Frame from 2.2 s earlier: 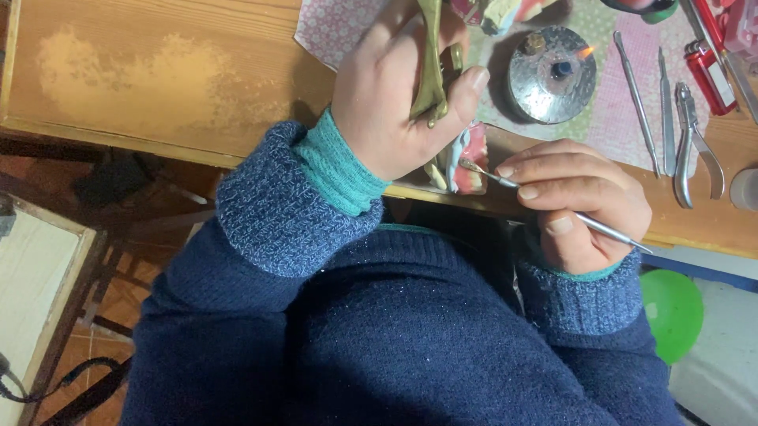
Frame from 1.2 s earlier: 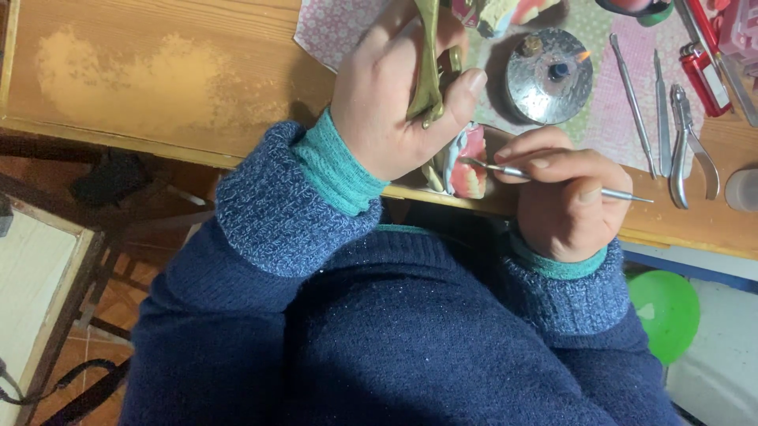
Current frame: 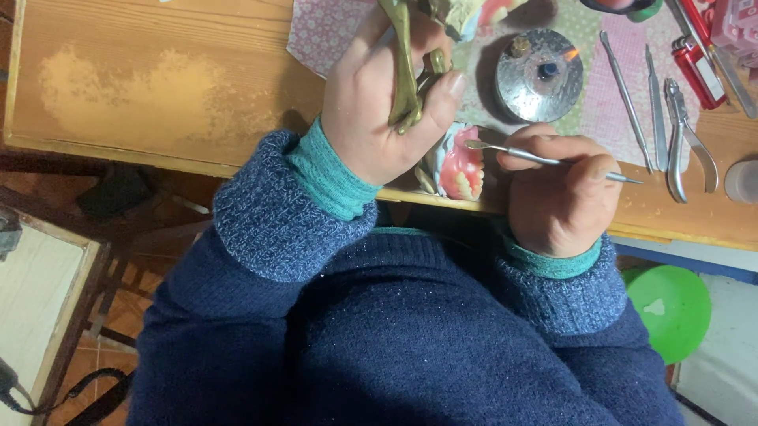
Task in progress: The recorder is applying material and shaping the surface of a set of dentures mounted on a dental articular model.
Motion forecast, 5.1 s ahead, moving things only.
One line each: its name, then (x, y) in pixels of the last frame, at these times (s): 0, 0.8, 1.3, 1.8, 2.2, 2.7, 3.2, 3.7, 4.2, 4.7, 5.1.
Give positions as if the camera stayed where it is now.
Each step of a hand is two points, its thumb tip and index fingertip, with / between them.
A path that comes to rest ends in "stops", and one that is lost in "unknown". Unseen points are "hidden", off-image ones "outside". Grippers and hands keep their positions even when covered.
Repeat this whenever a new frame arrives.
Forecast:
brass dental articulator with dentures: (419, 92) (421, 85) (420, 56) (412, 39) (396, 39) (396, 59) (412, 78) (409, 88) (396, 110) (409, 80) (405, 106)
metal wax spatula with pointed end: (554, 163) (720, 94) (755, 103) (606, 128) stops
plastic alcohol torch bottle with pink liquid: (743, 181) (743, 181) (743, 181) (743, 181) (743, 181) (720, 174) (481, 178) (486, 187) (488, 199) (504, 207) (495, 199)
left hand: (456, 82)/(434, 49) (462, 77)/(434, 54) (464, 53)/(439, 48) (437, 66)/(437, 32) (411, 61)/(410, 32) (446, 70)/(402, 16) (476, 144)/outside (455, 162)/outside (428, 148)/outside (448, 167)/outside (444, 164)/outside
right hand: (607, 168)/(538, 159) outside/(712, 87) outside/(741, 76) (617, 135)/(621, 114) (703, 157)/(713, 154) (700, 192)/(726, 171) (451, 217)/(508, 151) (453, 232)/(516, 160) (463, 249)/(511, 172) (476, 254)/(525, 177) (466, 248)/(512, 172)

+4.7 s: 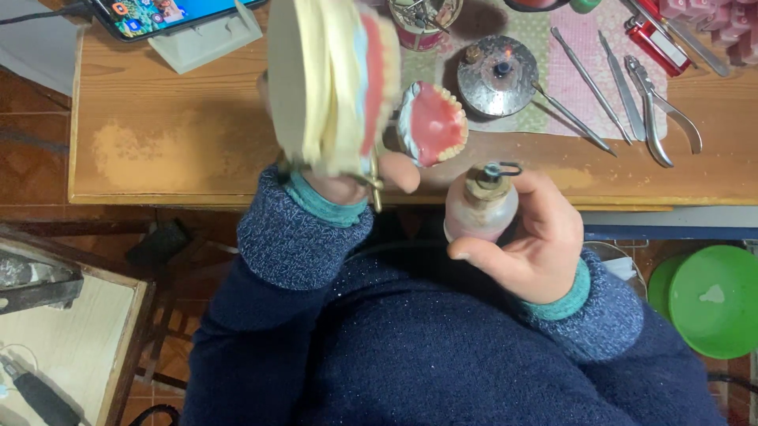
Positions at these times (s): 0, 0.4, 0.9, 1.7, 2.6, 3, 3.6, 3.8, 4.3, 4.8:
brass dental articulator with dentures: (361, 118) (362, 139) (340, 90) (347, 88) (348, 103) (349, 96) (347, 105) stops
long thin metal carver with spoon end: (591, 85) (591, 85) (591, 85) (591, 85) (570, 139) (555, 175) (489, 179) (484, 180) (476, 187) (468, 192)
plastic alcohol torch bottle with pink liquid: (481, 207) (471, 201) (464, 187) outside (738, 136) (715, 138) stops
left hand: (414, 181)/(350, 50) (408, 179)/(340, 54) (370, 89)/(341, 74) (383, 80)/(362, 92) (385, 108)/(356, 91) (385, 88)/(350, 99) (380, 86)/(342, 86) (376, 87)/(342, 82) (374, 97)/(349, 92) (376, 86)/(351, 86)
right hand: (455, 253)/(489, 177) (447, 249)/(475, 175) (434, 219)/(479, 159) (756, 137)/outside (653, 129)/(655, 107) (480, 164)/(516, 154) (429, 158)/(465, 152) (427, 159)/(461, 154) (423, 164)/(455, 162) (419, 166)/(448, 166)

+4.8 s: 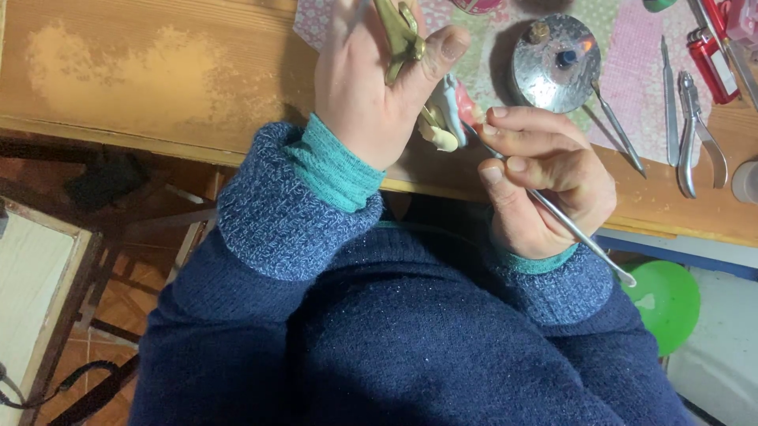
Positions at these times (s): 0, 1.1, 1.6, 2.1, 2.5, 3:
brass dental articulator with dentures: (409, 62) (398, 33) (407, 15) (384, 6) outside (393, 10)
long thin metal carver with spoon end: (548, 206) (633, 219) (693, 158) (745, 105) outside (631, 74)
left hand: (464, 48)/(417, 37) (445, 18)/(399, 28) outside/(424, 14) outside outside outside/(395, 19)
right hand: (487, 160)/(523, 168) (568, 170)/(611, 180) unknown

